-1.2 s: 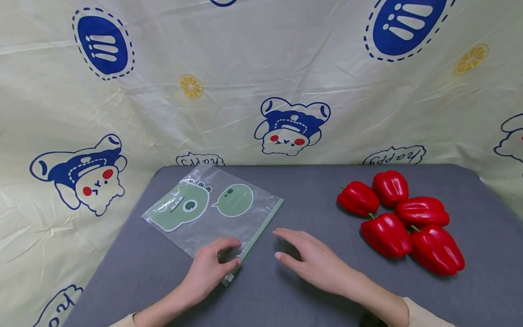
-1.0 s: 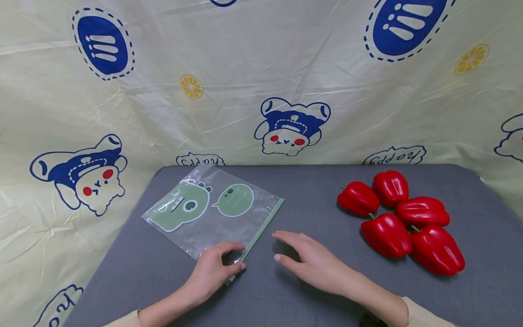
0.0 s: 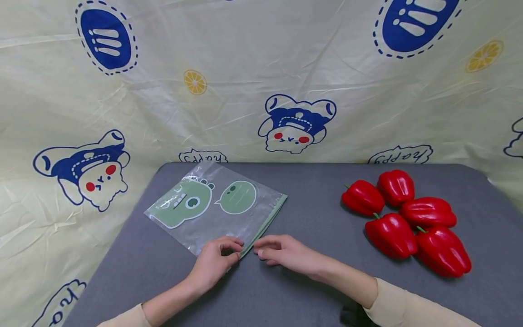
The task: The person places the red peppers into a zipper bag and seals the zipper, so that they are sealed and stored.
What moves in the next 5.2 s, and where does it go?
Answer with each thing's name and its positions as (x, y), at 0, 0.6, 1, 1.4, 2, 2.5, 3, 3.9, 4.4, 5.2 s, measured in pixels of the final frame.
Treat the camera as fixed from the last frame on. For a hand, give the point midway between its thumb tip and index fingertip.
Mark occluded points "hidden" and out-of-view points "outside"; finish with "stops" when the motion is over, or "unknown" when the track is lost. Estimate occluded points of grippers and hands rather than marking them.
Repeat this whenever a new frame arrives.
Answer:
clear zipper bag with green cartoon print: (217, 213) (218, 212) (215, 210) (213, 206) (216, 199) (218, 199) (221, 198) (223, 199) (227, 199) (229, 198)
left hand: (251, 251) (246, 245) (245, 240) (239, 231) (227, 210) (218, 203) (228, 204) (214, 195) (222, 200) (227, 201)
right hand: (265, 246) (255, 243) (250, 240) (250, 234) (255, 216) (254, 233) (245, 228) (247, 234) (262, 230) (316, 227)

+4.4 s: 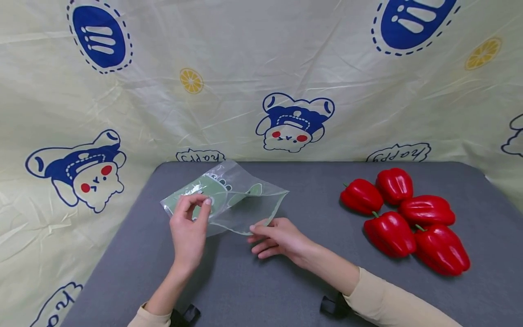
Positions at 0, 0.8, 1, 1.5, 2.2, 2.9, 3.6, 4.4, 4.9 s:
small red bell pepper: (361, 197) (361, 197) (361, 197) (361, 197) (361, 197) (361, 196) (354, 194) (320, 207) (300, 211)
right hand: (260, 230) (314, 226) (325, 230) (357, 218) (360, 187) (363, 187) (358, 187) (336, 200) (313, 207)

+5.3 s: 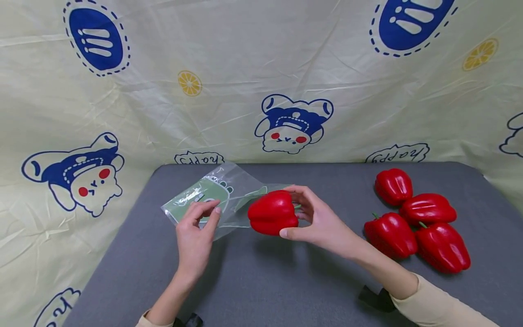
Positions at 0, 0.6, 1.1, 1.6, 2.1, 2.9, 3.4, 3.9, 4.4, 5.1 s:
small red bell pepper: (273, 213) (254, 217) (241, 220) (246, 218) stops
right hand: (291, 210) (271, 215) (256, 218) (260, 214) (258, 209) (260, 217) (270, 223) (296, 223) (329, 223) (378, 215)

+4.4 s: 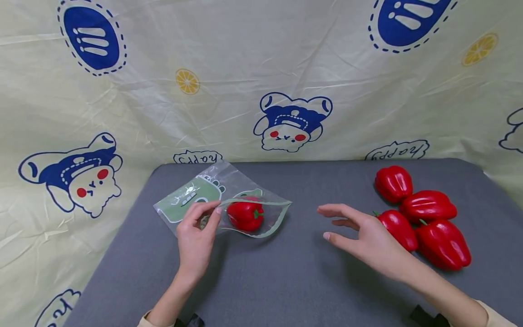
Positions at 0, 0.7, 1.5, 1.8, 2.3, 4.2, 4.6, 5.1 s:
red bell pepper: (393, 231) (393, 231) (387, 230) (386, 229) (384, 226) (317, 222) (298, 225) (270, 227)
right hand: (329, 221) (378, 213) (384, 217) (384, 220) (382, 217) (330, 218) (312, 222) (289, 223)

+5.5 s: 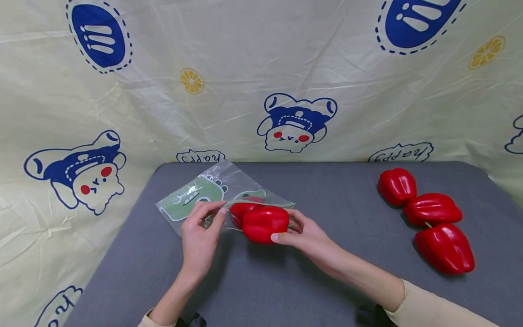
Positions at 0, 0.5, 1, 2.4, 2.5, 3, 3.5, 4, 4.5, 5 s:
clear zipper bag with green cartoon print: (223, 199) (223, 198) (220, 197) (218, 196) (218, 196) (218, 196) (218, 196) (218, 196) (219, 196) (211, 197)
small red bell pepper: (244, 213) (241, 206) (238, 200) (233, 194) (233, 193) (235, 192) (236, 193) (236, 191) (238, 191) (228, 188)
red bell pepper: (266, 224) (250, 220) (242, 220) (239, 211) (239, 210) (244, 205) (247, 206) (249, 205) (252, 203) (245, 198)
left hand: (237, 206) (237, 206) (238, 206) (239, 205) (239, 206) (239, 207) (238, 207) (241, 208) (246, 212) (249, 215)
right hand: (282, 222) (266, 218) (254, 219) (249, 207) (250, 206) (254, 203) (261, 206) (262, 204) (263, 204) (254, 200)

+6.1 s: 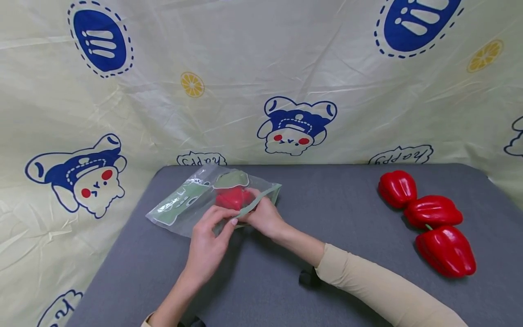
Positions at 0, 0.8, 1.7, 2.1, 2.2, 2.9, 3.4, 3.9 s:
red bell pepper: (237, 201) (233, 212) stops
left hand: (248, 216) (238, 210) stops
right hand: (247, 201) (247, 208) (279, 217) (297, 218) (303, 216) (351, 202) (377, 191) (399, 171)

